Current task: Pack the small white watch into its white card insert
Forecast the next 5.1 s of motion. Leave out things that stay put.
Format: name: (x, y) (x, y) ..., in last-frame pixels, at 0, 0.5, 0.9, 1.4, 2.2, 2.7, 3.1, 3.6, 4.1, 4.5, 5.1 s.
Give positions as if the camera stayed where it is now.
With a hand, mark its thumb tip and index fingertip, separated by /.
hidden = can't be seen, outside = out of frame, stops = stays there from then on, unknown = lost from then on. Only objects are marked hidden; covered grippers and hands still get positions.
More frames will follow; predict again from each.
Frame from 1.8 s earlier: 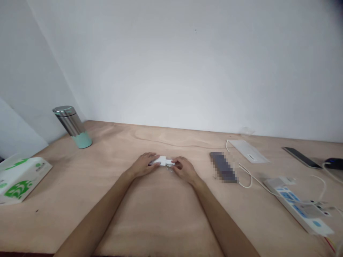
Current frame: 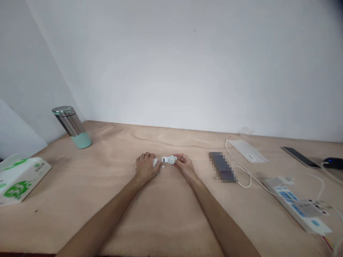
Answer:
small white packet with clear plastic back: (153, 162) (144, 160) (144, 160) (144, 160) (144, 160) (144, 160) (144, 160) (151, 160) (154, 161) (155, 163) (162, 166)
left hand: (161, 161)/(156, 158) (163, 164)/(164, 155) (160, 162)/(163, 159) (161, 163)/(167, 158) (165, 162)/(163, 164) (162, 163)/(165, 159) (161, 163)/(164, 160) (158, 170)/(161, 155) (159, 167)/(157, 152) (160, 169)/(159, 153) (165, 171)/(163, 161)

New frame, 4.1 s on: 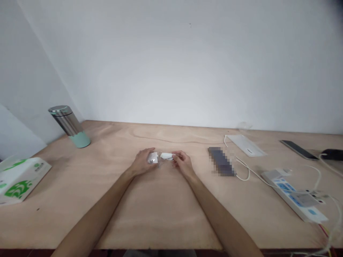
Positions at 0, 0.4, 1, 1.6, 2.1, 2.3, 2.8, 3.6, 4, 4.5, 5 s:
small white packet with clear plastic back: (152, 158) (154, 159) (160, 162) (159, 162) (159, 162) (159, 163) (157, 162) (158, 159) (160, 155) (162, 157) (161, 158)
left hand: (158, 163)/(156, 149) (159, 165)/(158, 150) (164, 167)/(161, 157) (164, 167)/(161, 160) (164, 166)/(161, 161) (164, 167)/(162, 162) (158, 168)/(161, 157) (159, 160)/(159, 158) (156, 156)/(156, 153) (157, 161)/(158, 149) (156, 162)/(160, 153)
right hand: (173, 155)/(172, 154) (172, 156)/(171, 153) (170, 156)/(170, 158) (166, 160)/(163, 164) (168, 159)/(165, 159) (171, 158)/(170, 152) (167, 163)/(163, 154) (167, 162)/(163, 156) (167, 158)/(167, 158) (168, 158)/(172, 150) (173, 160)/(168, 157)

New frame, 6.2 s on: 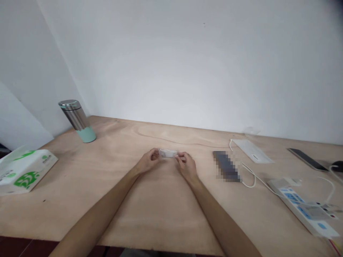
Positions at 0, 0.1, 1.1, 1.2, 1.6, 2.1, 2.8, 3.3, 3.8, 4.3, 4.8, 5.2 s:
small white packet with clear plastic back: (168, 153) (168, 154) (168, 158) (168, 158) (168, 158) (167, 158) (167, 160) (169, 159) (166, 160) (167, 160) (165, 160) (153, 155)
left hand: (162, 160)/(163, 152) (163, 159)/(163, 151) (166, 162)/(165, 154) (166, 162)/(166, 153) (165, 162)/(165, 154) (164, 162)/(165, 151) (168, 167)/(173, 154) (165, 163)/(169, 157) (171, 165)/(166, 157) (170, 165)/(165, 156) (168, 164)/(164, 155) (157, 157)/(154, 150)
right hand: (177, 156)/(176, 155) (177, 155)/(176, 156) (176, 159)/(175, 154) (174, 159)/(174, 154) (182, 159)/(179, 158) (176, 161)/(174, 156) (174, 162)/(176, 161) (178, 161)/(178, 159) (173, 165)/(172, 160) (172, 165)/(172, 162) (173, 166)/(174, 161) (176, 160)/(177, 160)

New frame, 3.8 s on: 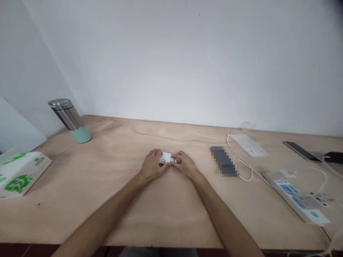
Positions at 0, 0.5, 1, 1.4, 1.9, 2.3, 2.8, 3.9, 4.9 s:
small white packet with clear plastic back: (164, 158) (165, 158) (163, 158) (151, 153) (147, 150) stops
left hand: (169, 162)/(164, 155) (168, 162)/(163, 154) (166, 162)/(162, 153) (155, 155)/(152, 148) (162, 160)/(166, 154) (163, 161)/(170, 154) (166, 159)/(168, 153) (166, 163)/(167, 158) (167, 161)/(168, 156)
right hand: (171, 162)/(170, 158) (170, 162)/(170, 159) (171, 163)/(172, 159) (174, 158)/(175, 157) (174, 159)/(172, 152) (172, 161)/(169, 155) (170, 157)/(170, 155) stops

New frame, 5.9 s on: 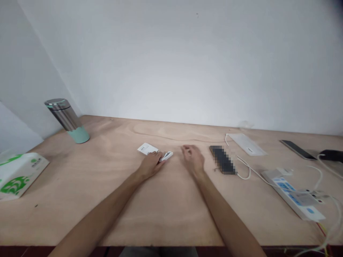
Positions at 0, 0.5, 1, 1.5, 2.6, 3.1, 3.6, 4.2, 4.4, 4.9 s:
small white packet with clear plastic back: (147, 149) (147, 149) (147, 149) (147, 149) (147, 149) (147, 149) (147, 149) (153, 152) (154, 152) (160, 153)
left hand: (166, 160)/(163, 160) (167, 161)/(165, 160) (167, 160)/(166, 159) (166, 158)/(165, 156) (162, 158)/(164, 154) (163, 157)/(165, 155) (162, 157)/(164, 149) (154, 159)/(157, 147) (155, 159)/(157, 145) (162, 160)/(162, 146)
right hand: (184, 148)/(184, 147) (204, 151)/(208, 146) (183, 156)/(180, 150) (174, 161)/(169, 152) (173, 157)/(170, 154) (170, 160)/(168, 154) (172, 158)/(171, 152) (173, 156)/(171, 153) (173, 155)/(171, 155) (175, 153)/(179, 153)

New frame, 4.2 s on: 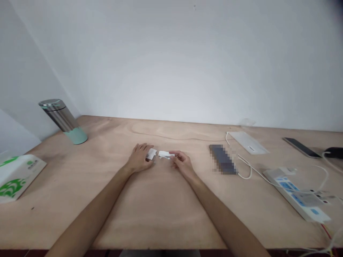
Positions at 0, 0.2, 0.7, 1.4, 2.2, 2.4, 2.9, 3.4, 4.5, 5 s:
small white packet with clear plastic back: (150, 153) (151, 153) (156, 155) (162, 157) (160, 158) (160, 159) (161, 157) (162, 157) (162, 153) (165, 153)
left hand: (152, 160)/(155, 147) (153, 159)/(155, 145) (160, 160)/(160, 146) (166, 162)/(164, 150) (164, 162)/(167, 155) (163, 162)/(166, 154) (162, 163)/(165, 157) (159, 164)/(168, 155) (157, 153)/(154, 148) (157, 158)/(161, 151)
right hand: (171, 156)/(169, 153) (171, 155)/(169, 155) (173, 153)/(177, 153) (171, 156)/(169, 162) (167, 161)/(164, 158) (168, 161)/(166, 157) (172, 158)/(175, 146) (173, 159)/(170, 150) (172, 157)/(170, 153) (175, 153)/(173, 154)

